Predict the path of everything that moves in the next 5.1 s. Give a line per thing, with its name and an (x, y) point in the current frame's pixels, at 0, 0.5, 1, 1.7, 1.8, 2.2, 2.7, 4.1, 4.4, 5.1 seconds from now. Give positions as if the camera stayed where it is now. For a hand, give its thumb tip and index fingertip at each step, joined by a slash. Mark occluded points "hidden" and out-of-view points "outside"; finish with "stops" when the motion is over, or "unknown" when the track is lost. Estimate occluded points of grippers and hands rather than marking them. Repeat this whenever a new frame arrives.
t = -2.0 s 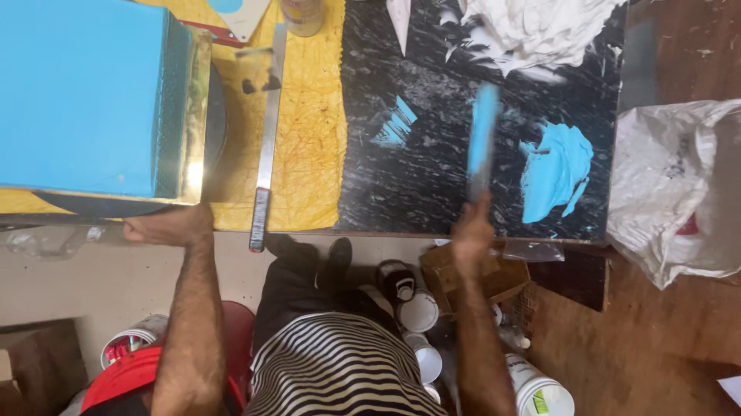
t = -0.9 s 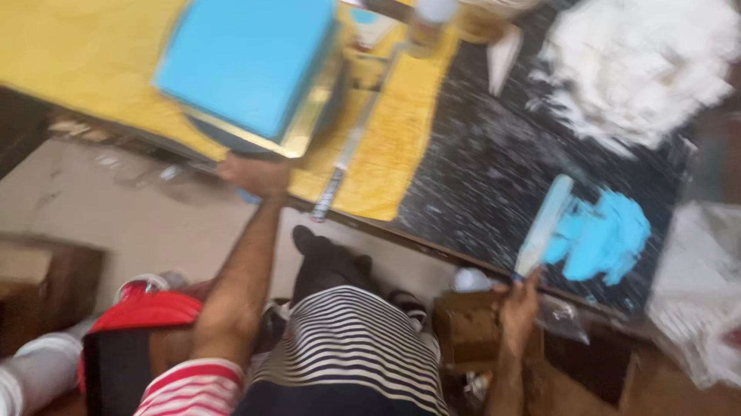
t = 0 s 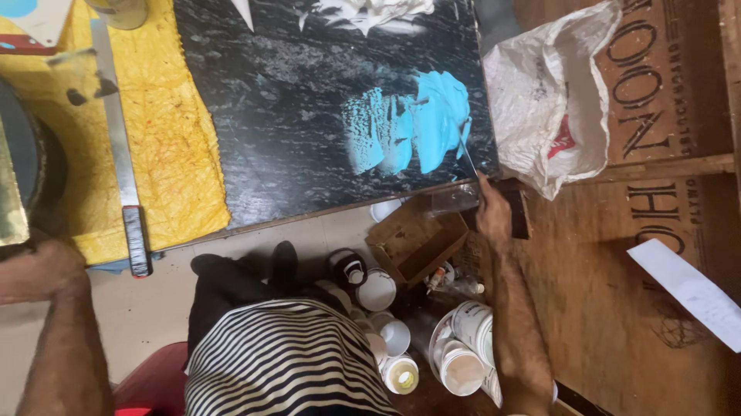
palette knife with blue handle: (472, 168) (420, 185) (413, 162) (414, 185) (443, 168) (435, 166) (422, 168) (476, 169) (463, 146) (410, 179)
right hand: (484, 198)/(484, 173) (427, 217)/(427, 188) (406, 212)/(400, 179) (426, 211)/(424, 184) (430, 209)/(426, 179) (413, 208)/(411, 174) (442, 192)/(431, 162) (472, 202)/(484, 176) (458, 167)/(477, 149) (428, 207)/(418, 189)

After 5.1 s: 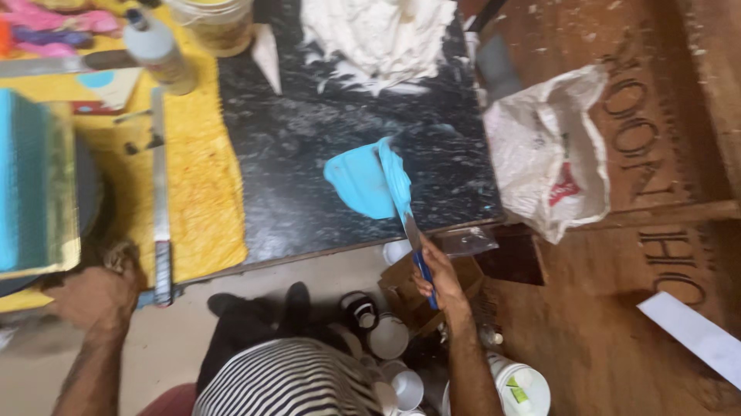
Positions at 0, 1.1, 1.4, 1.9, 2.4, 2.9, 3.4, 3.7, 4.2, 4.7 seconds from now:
palette knife with blue handle: (408, 222) (417, 215) (420, 218) (396, 219) (446, 200) (314, 257) (362, 250) (338, 240) (337, 238) (351, 227)
brown wiping rag: (120, 259) (145, 266) (146, 263) (146, 260) (146, 266) (150, 267) (153, 276) (142, 278) (141, 266) (141, 274)
left hand: (128, 258)/(94, 279) (165, 297)/(129, 265) (151, 295)/(129, 270) (149, 290)/(129, 268) (139, 288)/(130, 268) (141, 280)/(132, 257) (150, 274)/(137, 258) (136, 293)/(127, 264) (141, 274)/(129, 256) (137, 298)/(122, 258)
right hand: (424, 249)/(416, 232) (421, 261)/(419, 228) (424, 247)/(418, 244) (398, 273)/(407, 248) (446, 225)/(455, 211) (332, 295)/(323, 285) (349, 288)/(356, 263) (338, 274)/(340, 249) (354, 282)/(363, 256) (351, 264)/(364, 242)

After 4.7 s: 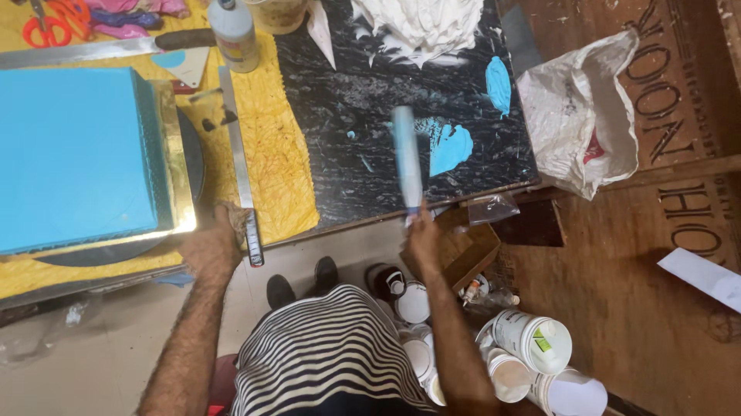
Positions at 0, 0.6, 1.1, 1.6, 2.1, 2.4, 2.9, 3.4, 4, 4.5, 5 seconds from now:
palette knife with blue handle: (411, 183) (417, 192) (459, 174) (461, 170) (482, 148) (490, 140) (470, 186) (445, 185) (437, 181) (437, 187) (453, 175)
brown wiping rag: (236, 222) (232, 217) (229, 215) (226, 218) stops
left hand: (234, 242)/(220, 207) (232, 235)/(220, 210) (230, 244)/(217, 214) (227, 244)/(214, 219) (225, 248)/(206, 228) (227, 253)/(208, 229) (228, 248)/(212, 225) stops
right hand: (413, 216)/(422, 196) (424, 226)/(421, 229) (458, 205)/(469, 188) (459, 203)/(467, 183) (483, 180)/(481, 177) (497, 166)/(497, 146) (471, 210)/(484, 193) (457, 209)/(459, 190) (436, 221)/(439, 194) (450, 215)/(450, 202) (452, 197)/(464, 178)

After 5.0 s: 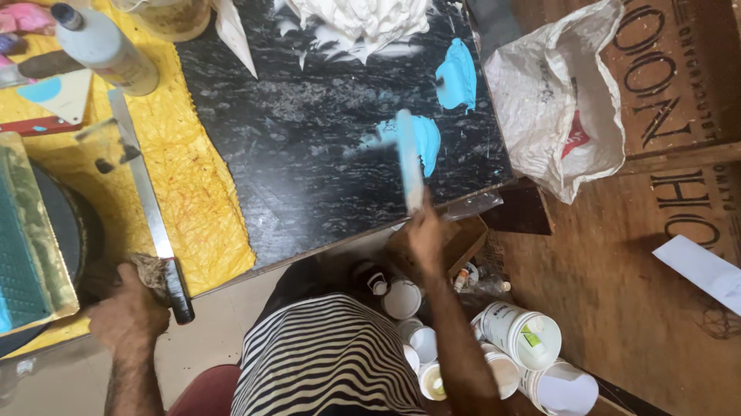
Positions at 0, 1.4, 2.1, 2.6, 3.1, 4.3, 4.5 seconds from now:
palette knife with blue handle: (412, 183) (408, 183) (397, 194) (288, 266) (277, 324) (420, 53) (404, 78)
brown wiping rag: (147, 273) (169, 335) (225, 349) (251, 306) (220, 289) (155, 260) (155, 260)
left hand: (159, 308)/(131, 278) (139, 334)/(159, 315) (192, 352)/(231, 302) (245, 319)/(243, 266) (237, 267)/(235, 259) (155, 248)/(140, 249) (158, 244)/(153, 243)
right hand: (414, 208)/(426, 184) (421, 218)/(424, 202) (400, 237)/(401, 201) (307, 304)/(302, 307) (301, 356)/(312, 345) (423, 82)/(426, 54) (408, 78)/(405, 57)

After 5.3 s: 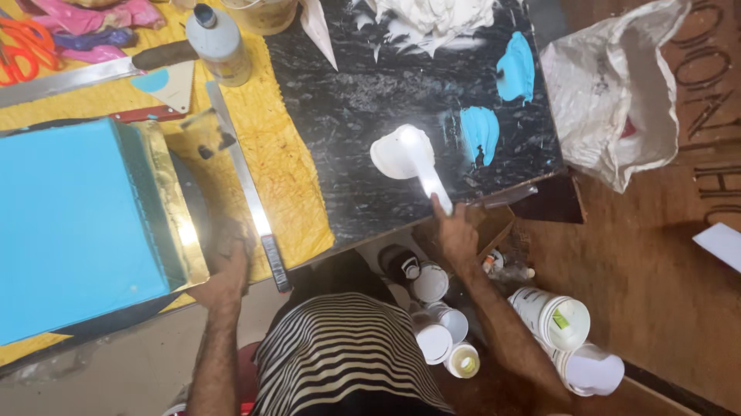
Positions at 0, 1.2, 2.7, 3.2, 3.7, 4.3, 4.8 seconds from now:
palette knife with blue handle: (432, 185) (435, 186) (384, 199) (421, 184) (443, 168) (432, 188) (406, 184)
left hand: (239, 239)/(204, 237) (240, 235)/(213, 240) (228, 260)/(213, 246) (237, 253)/(214, 246) (234, 253)/(220, 240) (235, 252)/(216, 248) (234, 247)/(224, 243)
right hand: (440, 230)/(432, 200) (448, 216)/(451, 194) (405, 229)/(403, 200) (422, 210)/(424, 187) (431, 205)/(431, 193) (423, 225)/(420, 196) (403, 206)/(405, 199)

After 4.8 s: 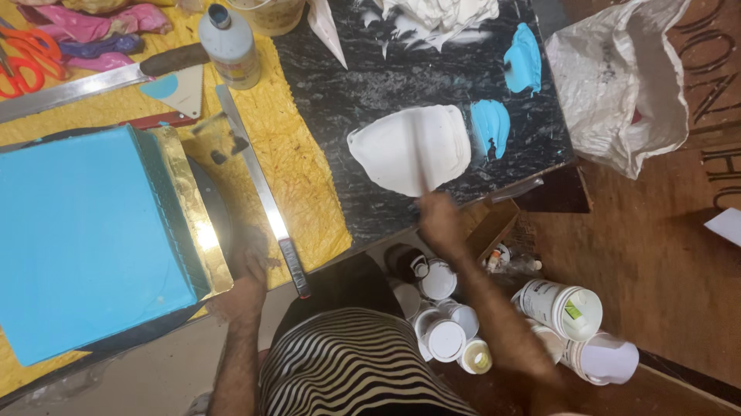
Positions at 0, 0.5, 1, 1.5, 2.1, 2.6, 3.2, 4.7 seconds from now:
palette knife with blue handle: (421, 179) (413, 205) (452, 192) (411, 162) (460, 158) (397, 219) (410, 201) (387, 191)
left hand: (251, 251)/(240, 248) (250, 249)/(228, 240) (244, 251)/(226, 249) (248, 247)/(230, 258) (242, 250)/(219, 249) (250, 242)/(226, 242) (251, 251)/(231, 243) (244, 254)/(222, 260)
right hand: (420, 202)/(421, 195) (425, 234)/(421, 206) (455, 219)/(466, 197) (410, 201)/(418, 174) (455, 177)/(468, 157) (416, 234)/(409, 215) (433, 224)/(428, 197) (420, 213)/(419, 206)

